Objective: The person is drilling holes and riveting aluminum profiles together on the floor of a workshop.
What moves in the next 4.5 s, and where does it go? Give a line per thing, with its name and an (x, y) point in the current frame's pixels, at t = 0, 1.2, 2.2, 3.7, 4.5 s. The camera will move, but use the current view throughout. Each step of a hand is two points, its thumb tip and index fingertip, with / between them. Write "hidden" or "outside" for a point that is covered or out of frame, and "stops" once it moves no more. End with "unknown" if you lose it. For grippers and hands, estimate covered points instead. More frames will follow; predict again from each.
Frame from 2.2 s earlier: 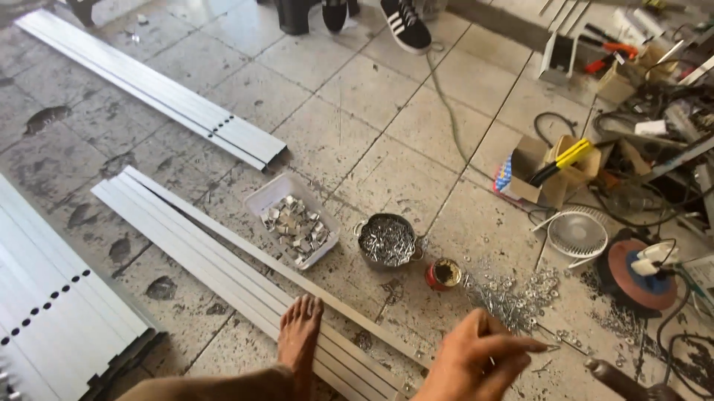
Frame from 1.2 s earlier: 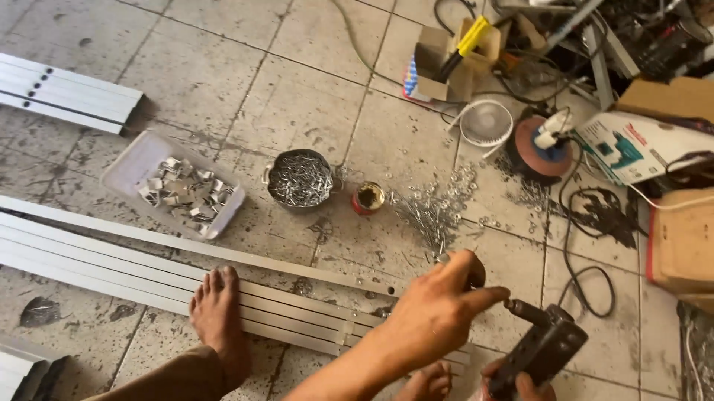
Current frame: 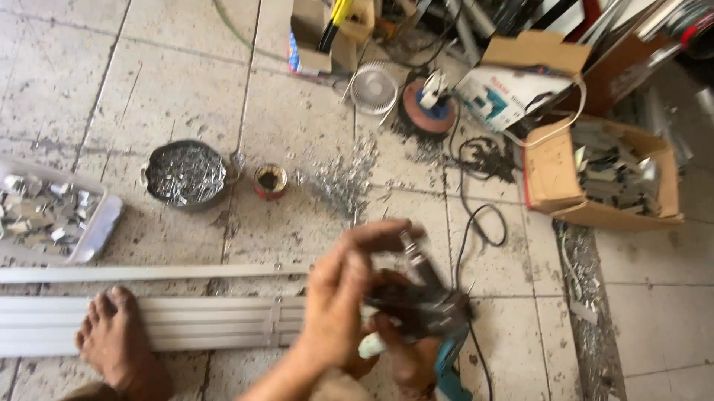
hand rivet gun with wrapped handles: (413, 312) (436, 326) (321, 329) (315, 325) (309, 326)
left hand: (356, 258)/(404, 232) (281, 323)/(279, 302) (274, 313)/(271, 316) (264, 314)/(266, 316) (259, 313)/(266, 313)
right hand: (376, 315)/(396, 279) (425, 324)/(431, 300) (333, 345)/(321, 317) (327, 336)/(317, 313) (317, 335)/(311, 313)

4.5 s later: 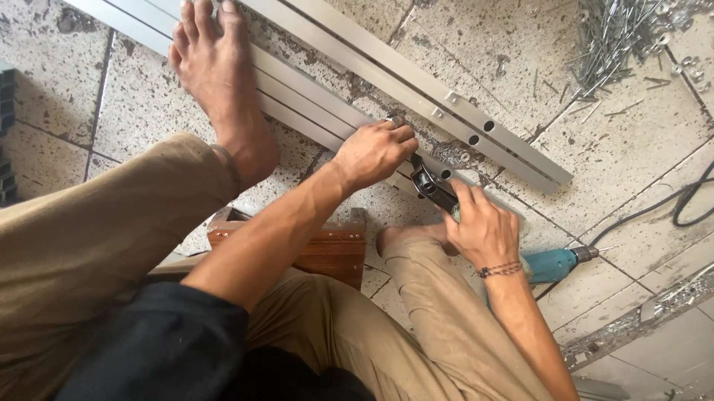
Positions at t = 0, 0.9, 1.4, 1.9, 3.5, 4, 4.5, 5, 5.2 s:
hand rivet gun with wrapped handles: (444, 197) (450, 202) (451, 205) (451, 202) (665, 379) (639, 386) (612, 394) (646, 287) (628, 285)
left hand: (401, 146)/(407, 149) (472, 171)/(443, 172) stops
right hand: (447, 213)/(454, 184) (463, 236)/(482, 210) (464, 250)/(479, 200) (466, 252)/(488, 198) (615, 380)/(616, 384) unknown

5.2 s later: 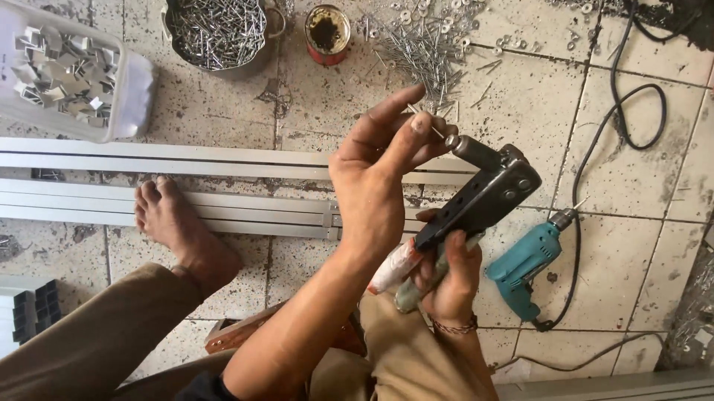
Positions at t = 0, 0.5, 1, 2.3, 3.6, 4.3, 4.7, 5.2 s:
hand rivet gun with wrapped handles: (460, 217) (474, 184) (524, 264) (430, 245) (445, 252) (404, 254) (373, 254) (366, 246)
blind rivet: (428, 123) (459, 119) hidden (380, 209) (408, 203) (354, 226) hidden hidden
left hand: (422, 125)/(417, 91) (496, 151)/(457, 96) (431, 139)/(420, 120) (314, 212)/(324, 211) (357, 274)/(366, 255) (323, 219)/(322, 218) (322, 218)/(321, 218) (320, 217)/(316, 221)
right hand: (459, 234)/(419, 218) (437, 251)/(442, 227) (537, 276)/(558, 221) (422, 269)/(432, 252) (424, 265)/(431, 242) (405, 268)/(407, 248) (381, 261)/(377, 236) (380, 262)/(373, 231)

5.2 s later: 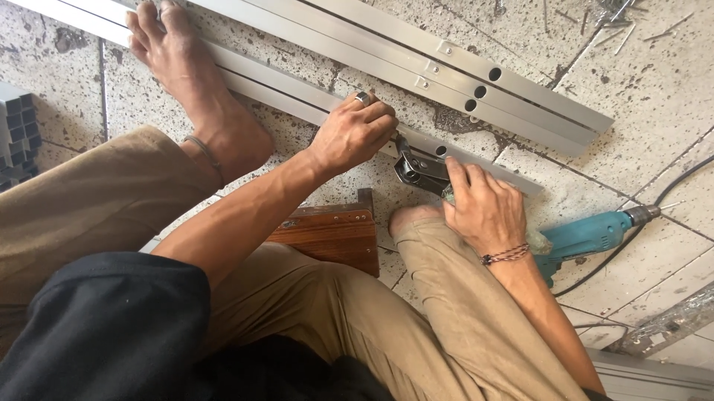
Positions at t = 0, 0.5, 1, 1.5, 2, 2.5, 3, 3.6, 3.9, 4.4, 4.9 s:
hand rivet gun with wrapped handles: (435, 178) (430, 165) (446, 171) (444, 175) (443, 177) (450, 175) (456, 177) (646, 230) (670, 332) (644, 379) (650, 397)
long aluminum profile: (290, 87) (290, 87) (290, 87) (290, 87) (290, 87) (290, 87) (290, 87) (290, 87) (284, 81) (327, 83) (307, 86)
small aluminum angle bracket: hidden (396, 118) (396, 118) hidden hidden hidden hidden hidden hidden (431, 117) (431, 116)
left hand: (396, 124)/(389, 128) (396, 146)/(382, 130) (456, 142)/(441, 155) (451, 144)/(439, 154) (450, 154)/(433, 161) (453, 143)/(440, 153) (461, 133)/(454, 140) (548, 189)/(540, 139) (393, 138)/(394, 118) (417, 117)/(420, 117) (435, 159)/(448, 153)
right hand: (444, 200)/(452, 164) (432, 190)/(450, 159) (461, 202)/(474, 152) (474, 226)/(492, 177) (469, 237)/(486, 220) (478, 207)/(490, 173) (482, 196)/(499, 171) (591, 299)/(590, 306) (668, 389)/(630, 362) (590, 391)/(595, 371) outside/(632, 398)

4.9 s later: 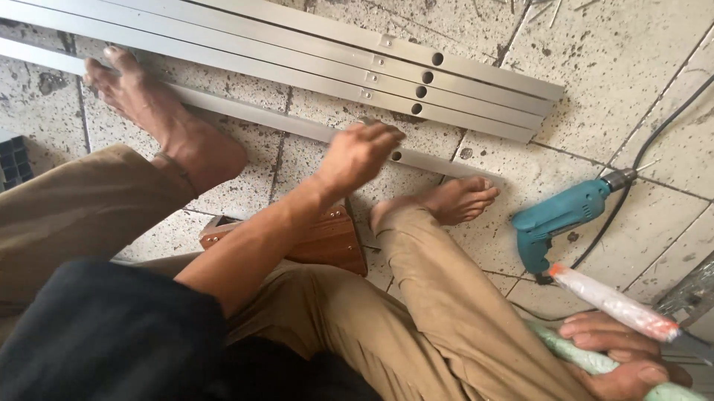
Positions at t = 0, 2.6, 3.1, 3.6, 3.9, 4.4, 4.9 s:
hand rivet gun with wrapped handles: (625, 340) (633, 189) (523, 138) (549, 140) (622, 107) (477, 166) (404, 186)
blind rivet: hidden hidden outside outside (479, 55) (408, 99) (358, 157)
right hand: (657, 380)/(611, 346) (640, 213)/(664, 122) (563, 143)/(483, 128) (536, 153)/(494, 130) (568, 172)/(608, 140) (458, 184)/(472, 144) (420, 194)/(406, 168)

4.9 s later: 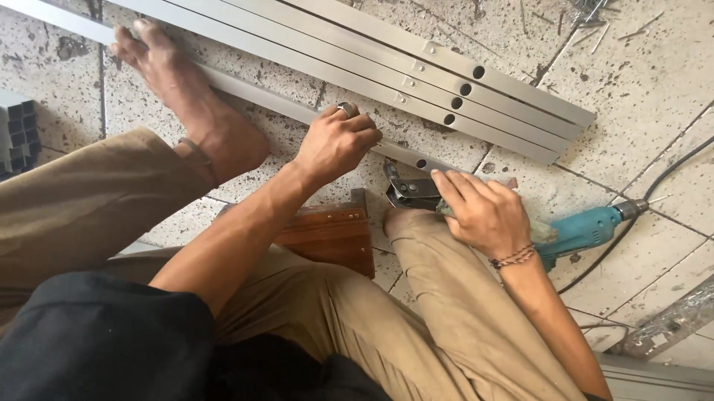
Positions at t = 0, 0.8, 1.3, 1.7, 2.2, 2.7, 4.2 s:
hand rivet gun with wrapped handles: (430, 195) (410, 182) (406, 175) (428, 186) (430, 182) (419, 186) (553, 186)
left hand: (379, 137)/(373, 141) (374, 135)/(375, 142) (419, 161)/(396, 167) (420, 151)/(396, 163) (422, 145)/(409, 154) (423, 143)/(407, 155) (564, 113)/(554, 131)
right hand: (445, 205)/(435, 178) (428, 200)/(429, 170) (429, 193)/(431, 173) (447, 215)/(461, 179) (458, 228)/(464, 177) (445, 236)/(458, 195) (538, 254)/(545, 238)

